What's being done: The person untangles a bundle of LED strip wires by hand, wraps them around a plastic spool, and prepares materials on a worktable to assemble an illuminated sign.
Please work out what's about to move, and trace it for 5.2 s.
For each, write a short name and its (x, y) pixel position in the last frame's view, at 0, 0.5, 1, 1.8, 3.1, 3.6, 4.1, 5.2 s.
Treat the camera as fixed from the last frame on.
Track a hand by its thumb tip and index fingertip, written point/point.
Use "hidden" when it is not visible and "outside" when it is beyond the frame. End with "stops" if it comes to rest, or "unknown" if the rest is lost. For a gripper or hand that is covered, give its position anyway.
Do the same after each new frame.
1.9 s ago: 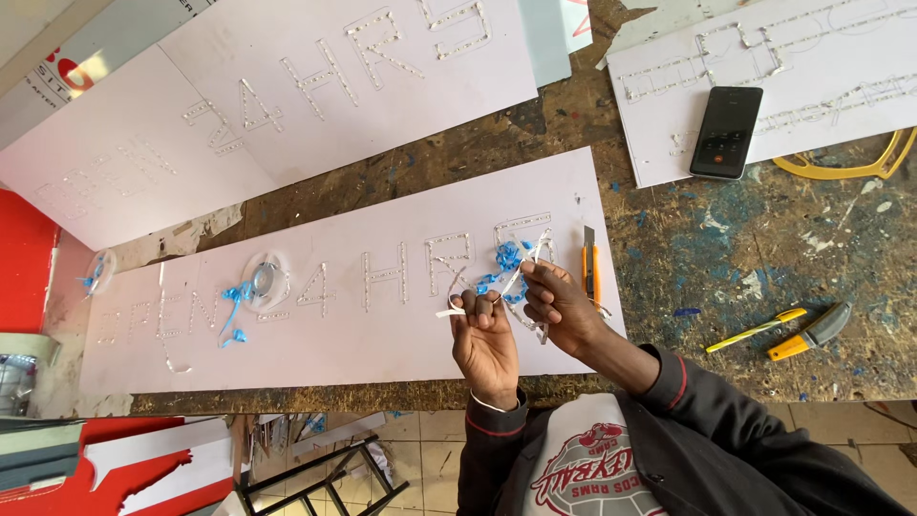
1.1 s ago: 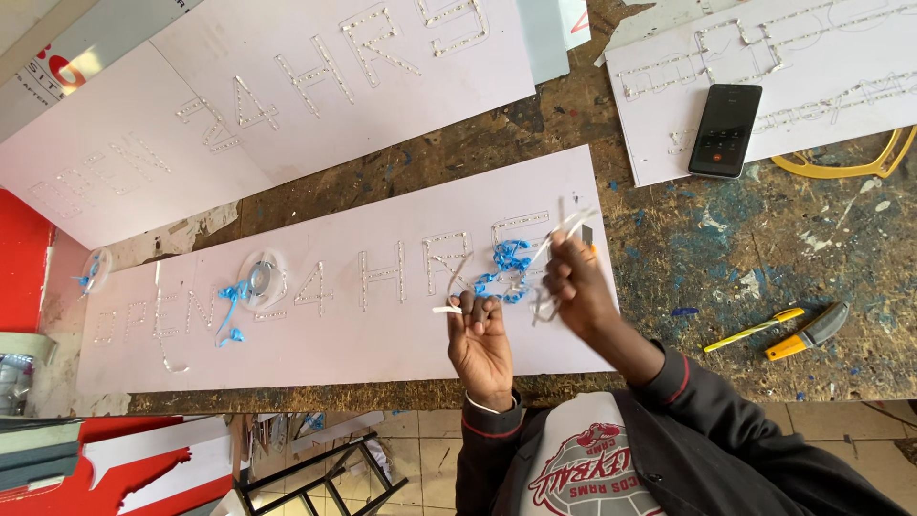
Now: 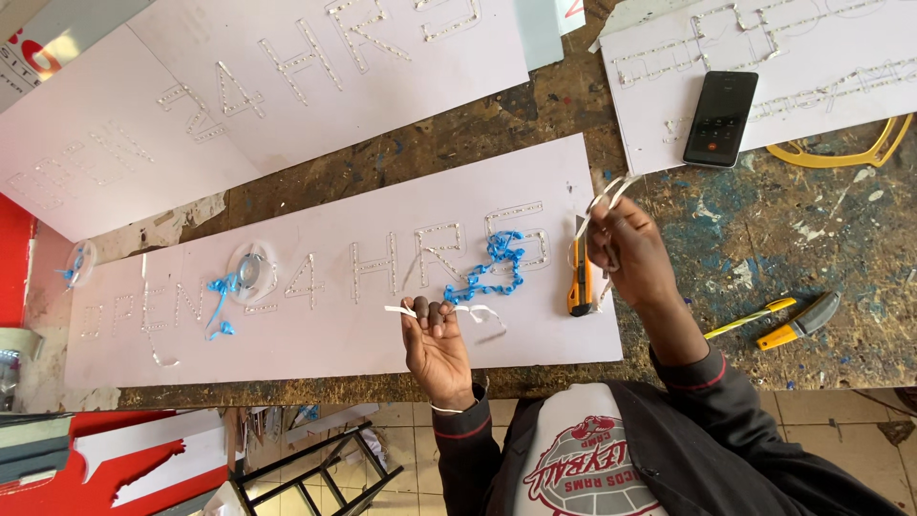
bundle of white LED strip pieces: (595, 229) (550, 276) (529, 277) (524, 297) (526, 328) (446, 298) (329, 392) (179, 392)
left hand: (406, 318)/(409, 300) (441, 305)/(441, 283) (426, 306)/(418, 280) (413, 302)/(411, 283) (373, 347)/(370, 333) (430, 377)/(422, 366) (507, 398)/(500, 352) (305, 444)/(309, 414)
right hand: (596, 206)/(592, 217) (546, 272)/(545, 283) (516, 288)/(525, 290) (506, 321)/(531, 310) (515, 340)/(543, 320) (438, 287)/(449, 288) (324, 379)/(321, 369) (158, 371)/(151, 370)

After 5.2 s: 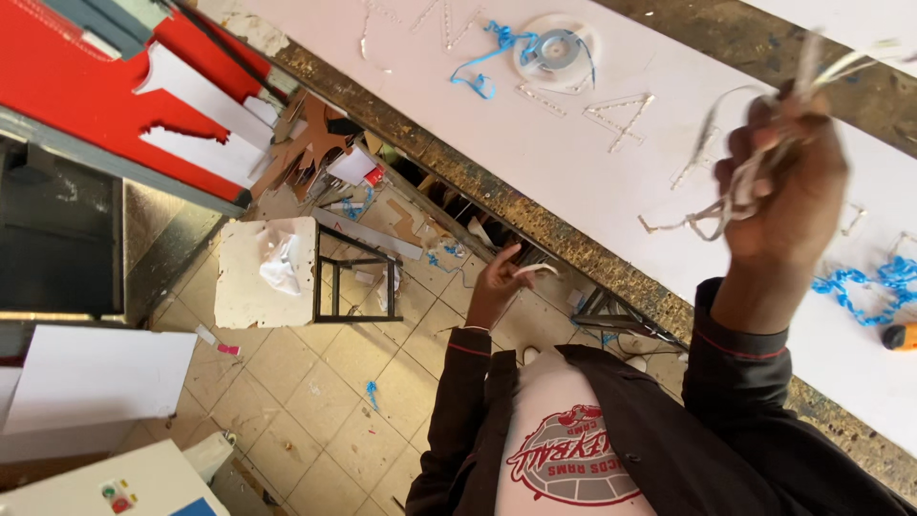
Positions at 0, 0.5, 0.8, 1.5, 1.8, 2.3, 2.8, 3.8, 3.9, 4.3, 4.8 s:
bundle of white LED strip pieces: (759, 158) (679, 201) (679, 215) (772, 252) (783, 248) (738, 271) (728, 268) (617, 295) (617, 286) (751, 297) (773, 273)
left hand: (530, 278)/(520, 247) (512, 216)/(538, 215) (539, 210)/(576, 212) (609, 275)/(604, 261) (716, 273)/(744, 292) (722, 258)/(720, 232) (695, 245)/(691, 217) (593, 265)/(612, 249) (599, 265)/(620, 252) (726, 282)/(744, 306) (725, 268)/(752, 289)
right hand: (783, 111)/(779, 102) (690, 169)/(676, 150) (687, 193)/(665, 175) (793, 221)/(770, 231) (781, 239)/(777, 251) (764, 284)/(732, 284) (760, 281)/(739, 264) (738, 278)/(721, 299) (753, 282)/(746, 308) (820, 273)/(770, 305) (830, 265)/(776, 278)

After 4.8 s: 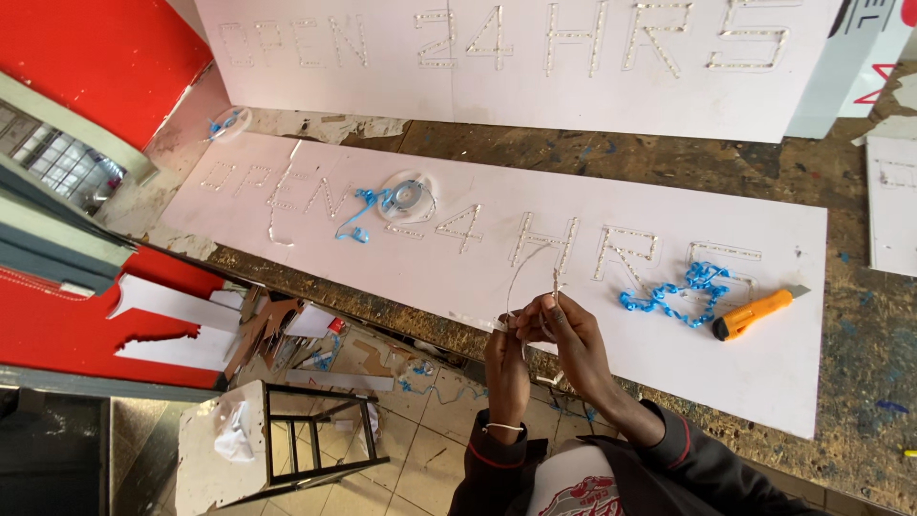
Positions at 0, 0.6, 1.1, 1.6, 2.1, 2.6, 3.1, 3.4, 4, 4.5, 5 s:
bundle of white LED strip pieces: (533, 312) (526, 325) (525, 324) (547, 324) (551, 341) (540, 348) (481, 361) (399, 379) (320, 367) (297, 383) (241, 318)
left hand: (510, 319)/(537, 328) (504, 323)/(530, 313) (520, 328)/(538, 309) (551, 321)/(562, 339) (549, 334)/(558, 346) (558, 355)/(555, 372) (481, 375)/(498, 377) (383, 362)/(394, 365) (325, 370)/(347, 357) (285, 386)/(302, 374) (211, 313)/(229, 309)
right hand: (549, 296)/(527, 316) (537, 299)/(519, 319) (527, 307)/(507, 287) (542, 310)/(535, 284) (539, 296)/(542, 311) (528, 287)/(523, 306) (494, 289)/(488, 302) (481, 301)/(486, 304) (373, 370)/(369, 379) (323, 363)/(322, 357) (271, 321)/(288, 334)

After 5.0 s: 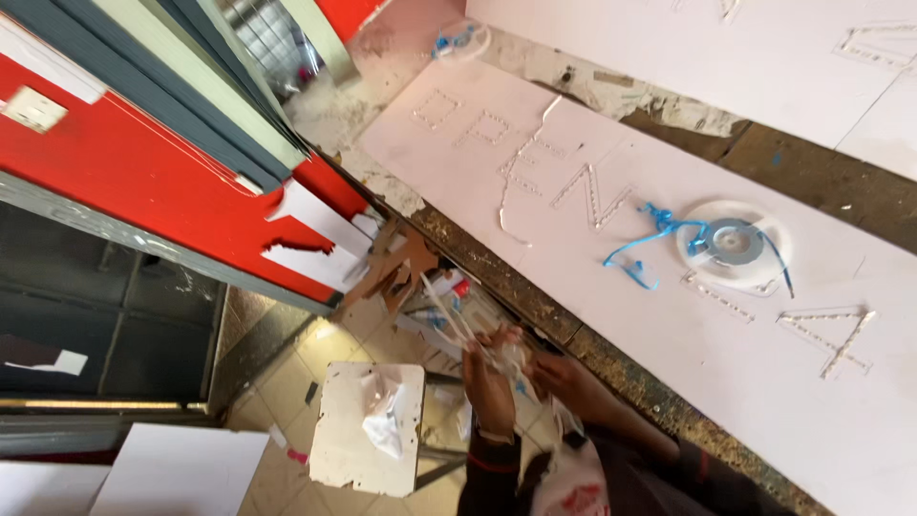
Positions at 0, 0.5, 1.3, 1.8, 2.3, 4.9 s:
bundle of white LED strip pieces: (494, 355) (448, 234) (428, 154) (451, 194) (484, 190) (484, 246)
single white LED strip piece: (512, 169) (512, 169) (523, 129) (492, 133) (486, 214) hidden
left hand: (471, 348)/(489, 345) (452, 232)/(455, 244) (423, 132)/(449, 132) (459, 168)/(479, 165) (478, 151)/(498, 153) unknown
right hand: (524, 368)/(540, 391) (484, 253)/(467, 250) (508, 190)/(517, 196) (493, 163)/(498, 161) (501, 220)/(508, 216) (484, 271)/(496, 276)

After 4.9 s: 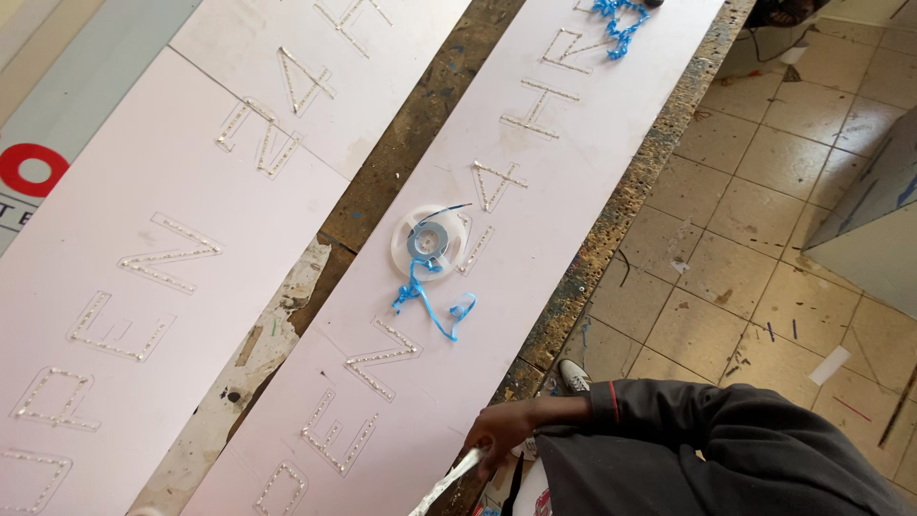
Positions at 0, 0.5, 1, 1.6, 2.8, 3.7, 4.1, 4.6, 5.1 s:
bundle of white LED strip pieces: (451, 477) outside (389, 492) (417, 465) (319, 469) (298, 475) (340, 474) (451, 360) (545, 302)
small white plastic spool with blue tape: outside outside outside outside outside outside (318, 502) (419, 380) (552, 327)
right hand: (482, 474)/(486, 458) (477, 460)/(459, 437) (440, 507)/(431, 499) (431, 452)/(454, 470) (307, 443)/(309, 467) (309, 481)/(315, 498) (357, 473)/(368, 498) (479, 366)/(483, 368) (566, 303)/(572, 310)

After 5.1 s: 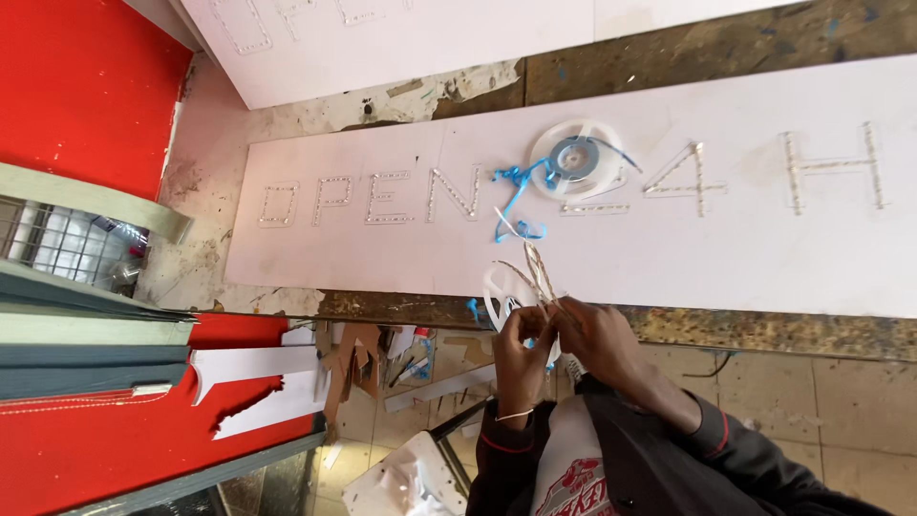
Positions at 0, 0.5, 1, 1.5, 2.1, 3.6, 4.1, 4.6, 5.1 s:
bundle of white LED strip pieces: (545, 290) (728, 374) outside outside outside outside outside outside outside
small white plastic spool with blue tape: (516, 304) (750, 424) outside outside outside outside outside outside outside
left hand: (559, 318)/(548, 320) (745, 402)/(742, 406) outside outside outside outside outside outside outside
right hand: (554, 308)/(555, 317) (767, 420)/(736, 396) outside outside outside outside outside outside outside

